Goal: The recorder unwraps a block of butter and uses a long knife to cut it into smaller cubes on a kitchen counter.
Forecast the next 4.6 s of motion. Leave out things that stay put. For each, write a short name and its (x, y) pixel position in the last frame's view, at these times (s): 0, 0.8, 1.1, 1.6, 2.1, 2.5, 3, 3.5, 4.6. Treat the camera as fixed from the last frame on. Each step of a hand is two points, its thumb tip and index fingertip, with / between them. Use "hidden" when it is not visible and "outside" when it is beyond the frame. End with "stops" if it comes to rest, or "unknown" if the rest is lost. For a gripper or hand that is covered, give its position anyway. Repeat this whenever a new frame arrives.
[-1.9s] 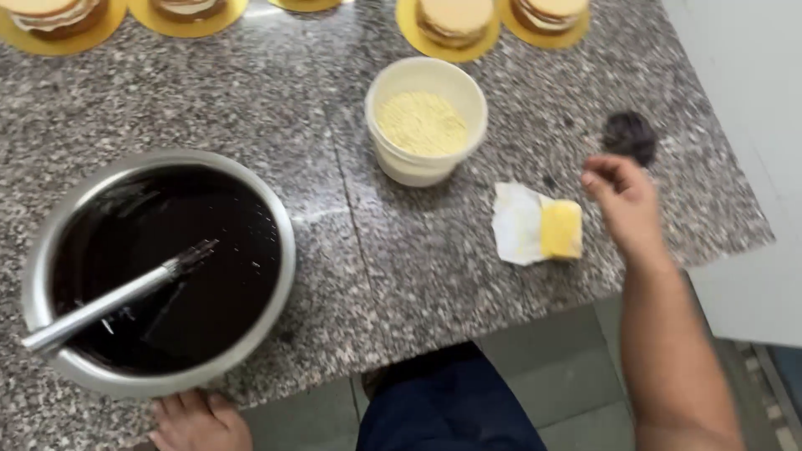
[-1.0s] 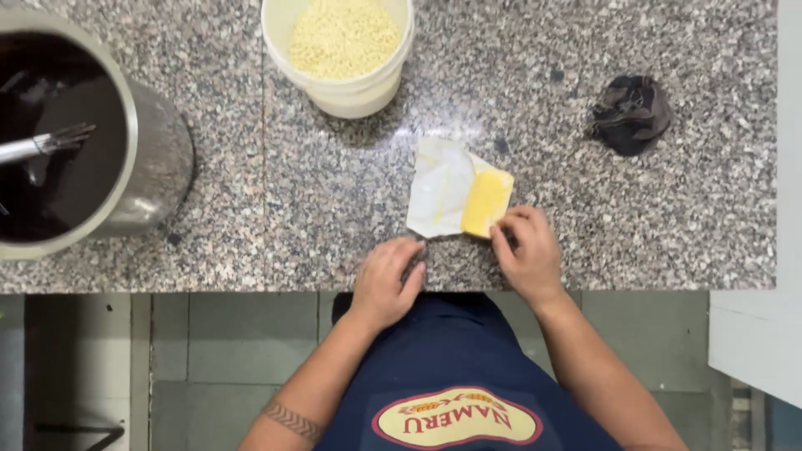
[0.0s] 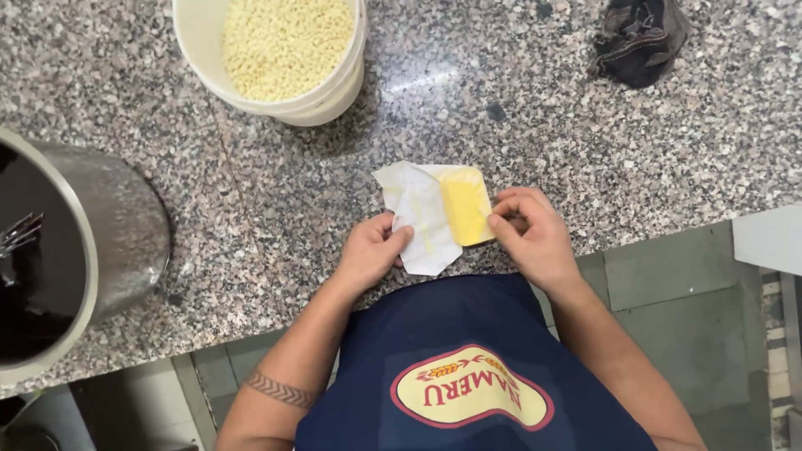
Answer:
yellow butter block: (466, 208) (472, 214) (462, 217) (465, 213) (465, 215) (460, 216) (459, 213) (451, 219) (453, 208)
white paper butter wrapper: (422, 217) (426, 210) (421, 211) (420, 211) (422, 210) (417, 214) (415, 211) (410, 212) (409, 204)
left hand: (409, 229)/(413, 236) (399, 223)/(407, 227) (397, 223)/(405, 227) (393, 221)/(401, 226) (392, 221)/(400, 228) (392, 221)/(399, 226) (389, 221)/(397, 226) (391, 220)/(399, 227) (386, 213)/(395, 219)
right hand: (499, 216)/(498, 218) (512, 212)/(508, 218) (503, 213)/(502, 219) (493, 210)/(499, 216) (506, 208)/(516, 217) (484, 198)/(488, 190) (513, 185)/(517, 187) (459, 189)/(458, 180) (476, 250)/(478, 242)

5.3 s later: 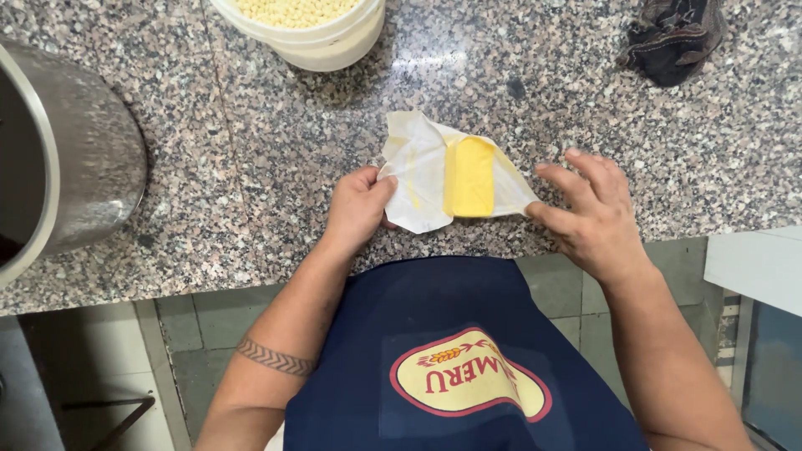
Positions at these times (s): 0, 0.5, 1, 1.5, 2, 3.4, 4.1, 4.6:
yellow butter block: (471, 177) (473, 173) (475, 193) (456, 187) (456, 172) (452, 179) (467, 171) (475, 166)
white paper butter wrapper: (426, 172) (428, 166) (430, 199) (416, 197) (413, 179) (413, 181) (422, 178) (432, 178)
left hand: (392, 178)/(401, 186) (389, 176)/(397, 185) (404, 215)/(403, 223) (389, 179)/(388, 164) (384, 178)/(384, 170) (381, 173)/(382, 178) stops
right hand: (541, 215)/(532, 212) (544, 204)/(542, 202) (552, 200)/(552, 185) (454, 158)/(444, 141) (469, 127)/(469, 127) (452, 121)/(458, 121) (480, 124)/(482, 123) (497, 119)/(499, 123)

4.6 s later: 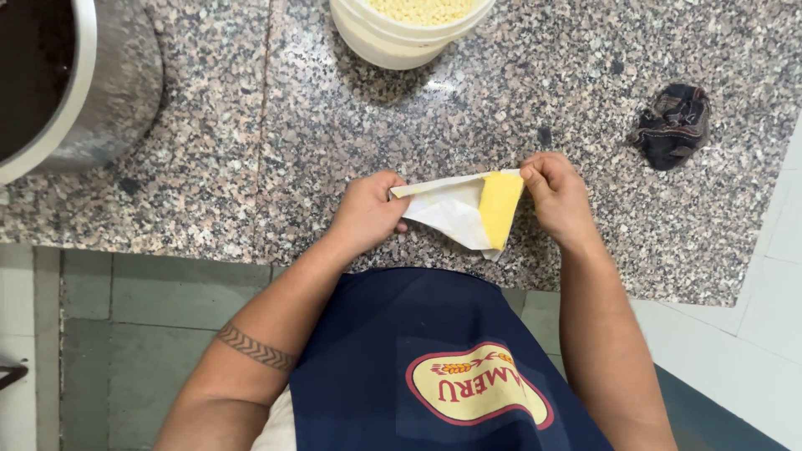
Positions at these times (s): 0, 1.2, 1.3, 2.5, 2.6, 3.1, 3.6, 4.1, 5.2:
yellow butter block: (500, 208) (474, 202) (473, 201) (472, 210) (471, 211) (470, 207) (469, 204) (462, 206) (432, 197)
white paper butter wrapper: (456, 209) (449, 165) (447, 164) (439, 176) (440, 176) (434, 174) (432, 171) (446, 159) (458, 168)
left hand: (409, 196)/(409, 200) (453, 217)/(464, 190) (460, 223)/(474, 196) (456, 236)/(475, 202) (456, 237)/(475, 203) (448, 235)/(474, 202) (442, 234)/(473, 199) (461, 242)/(478, 200) (434, 227)/(466, 187)
right hand: (527, 171)/(525, 175) (481, 255)/(508, 202) (482, 261)/(508, 201) (497, 187)/(506, 176) (496, 186)/(506, 171) (499, 169)/(505, 163) (497, 173)/(493, 180) (481, 220)/(477, 221) (467, 223)/(471, 211)

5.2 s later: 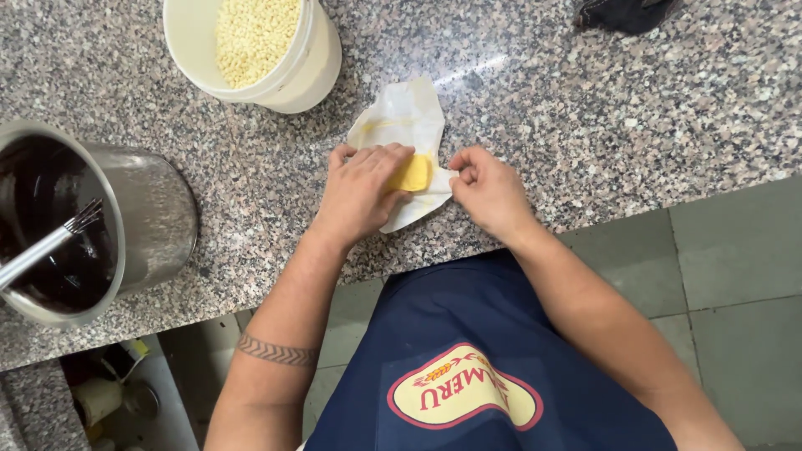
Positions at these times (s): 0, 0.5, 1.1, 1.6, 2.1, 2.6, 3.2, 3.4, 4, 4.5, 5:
yellow butter block: (410, 173) (412, 172) (410, 173) (411, 173) (392, 171) (390, 171) (391, 171) (391, 171) (389, 173) (399, 171) (422, 177)
white paper butter wrapper: (405, 135) (405, 133) (410, 134) (413, 135) (406, 141) (408, 144) (411, 149) (412, 148) (411, 150) (413, 138) (430, 143)
left hand: (407, 199)/(410, 150) (406, 197)/(407, 148) (396, 194)/(406, 150) (390, 197)/(403, 150) (363, 200)/(342, 180) (340, 188)/(341, 192) (340, 184)/(339, 187) (339, 184)/(340, 189) (337, 183)/(338, 187) (347, 195)/(349, 197) (384, 139)/(375, 147)
right hand: (452, 182)/(453, 167) (459, 188)/(460, 174) (448, 224)/(447, 216) (447, 237)/(442, 232) (456, 166)/(439, 150) (456, 172)/(460, 173) (450, 185)/(455, 182) (454, 191)/(459, 189) (442, 200)/(447, 194) (466, 183)/(465, 176) (423, 262)/(418, 238)

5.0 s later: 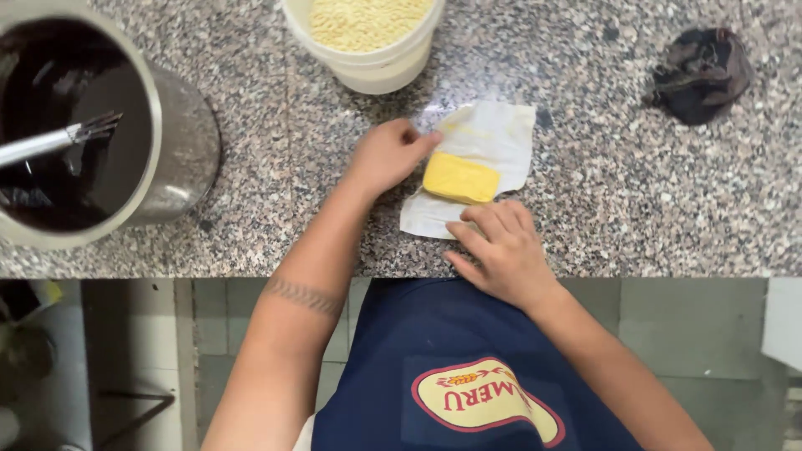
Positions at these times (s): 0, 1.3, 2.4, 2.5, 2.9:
yellow butter block: (461, 179) (444, 161) (445, 155) (452, 156) (461, 161)
white paper butter wrapper: (480, 150) (436, 119) (442, 104) (448, 103) (468, 110)
left hand: (432, 137)/(413, 144) (390, 154)/(397, 149) (416, 187)/(410, 183) (423, 188)/(416, 186) (428, 172)/(421, 177)
right hand: (452, 255)/(456, 231) (430, 207)/(432, 148) (444, 174)/(451, 127) (447, 175)/(464, 129) (449, 179)/(477, 135)

